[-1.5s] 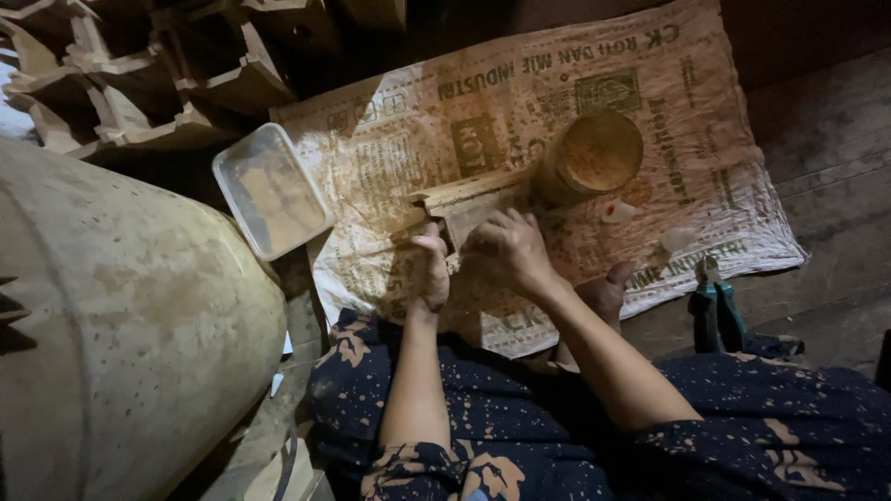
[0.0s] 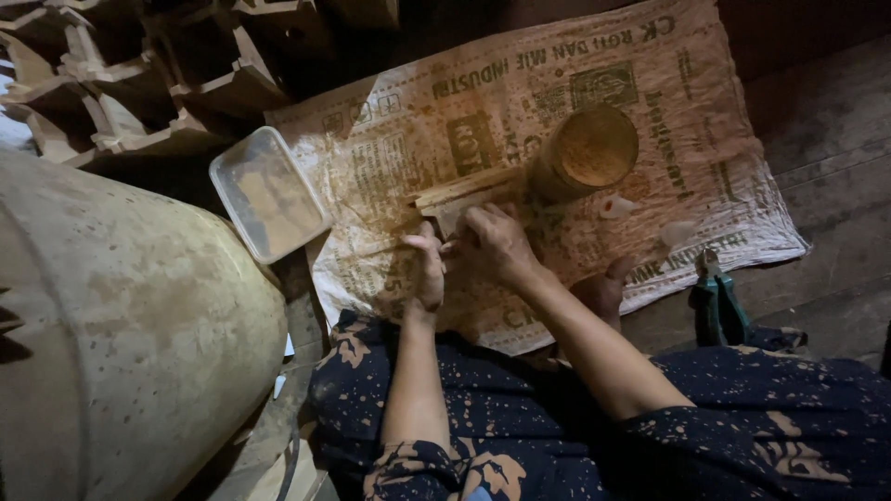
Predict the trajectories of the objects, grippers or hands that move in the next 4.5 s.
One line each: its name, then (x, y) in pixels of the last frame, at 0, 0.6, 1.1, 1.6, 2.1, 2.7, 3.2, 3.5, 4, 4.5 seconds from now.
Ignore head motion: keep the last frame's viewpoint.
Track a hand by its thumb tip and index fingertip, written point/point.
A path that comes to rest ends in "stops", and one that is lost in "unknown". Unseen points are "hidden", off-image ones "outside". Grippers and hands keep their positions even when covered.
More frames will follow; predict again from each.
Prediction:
small white glue bottle: (677, 232) (677, 232) (677, 232) (677, 232) (677, 232) (677, 232) (687, 235) (723, 213) (571, 245) (475, 284)
left hand: (420, 224)/(444, 246) (448, 243)/(440, 238) (429, 239)/(429, 237) (407, 240)/(395, 237) (418, 244)/(398, 231) (415, 247)/(420, 251) (420, 244)/(428, 251) (406, 249)/(392, 244) (403, 243)/(385, 233) (416, 248)/(399, 244)
right hand: (459, 247)/(468, 236) (457, 283)/(451, 264) (463, 279)/(469, 267) (466, 287)/(467, 260) (478, 308)/(476, 280) (684, 254)/(715, 244) (672, 225)/(684, 228) (725, 212)/(716, 213) (573, 259)/(584, 234) (488, 288)/(483, 277)

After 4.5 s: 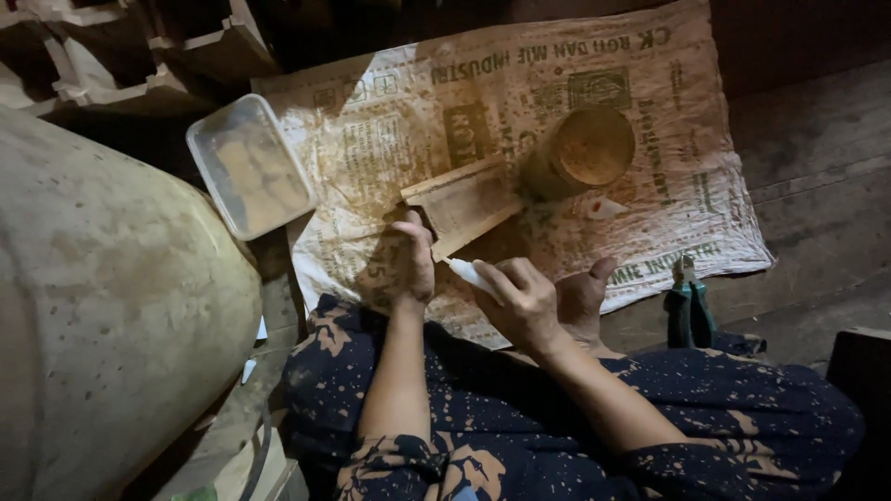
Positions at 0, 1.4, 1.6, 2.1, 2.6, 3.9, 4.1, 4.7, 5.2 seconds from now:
small white glue bottle: (472, 274) (462, 278) (462, 278) (473, 271) (486, 263) (510, 245) (514, 242) (528, 235) (536, 232)
left hand: (406, 235)/(389, 231) (411, 237)/(395, 226) (413, 228)/(432, 214) (401, 220)/(422, 206) (408, 230)/(388, 212) (394, 232)/(403, 207) (404, 225)/(411, 203) (405, 225)/(382, 210) (401, 230)/(424, 236)
right hand: (481, 280)/(478, 268) (468, 280)/(460, 277) (468, 280)/(460, 278) (472, 274)/(469, 268) (494, 269)/(483, 261) (512, 244)/(509, 244) (509, 240)/(511, 243) (518, 233)/(523, 236) (529, 231)/(530, 229)

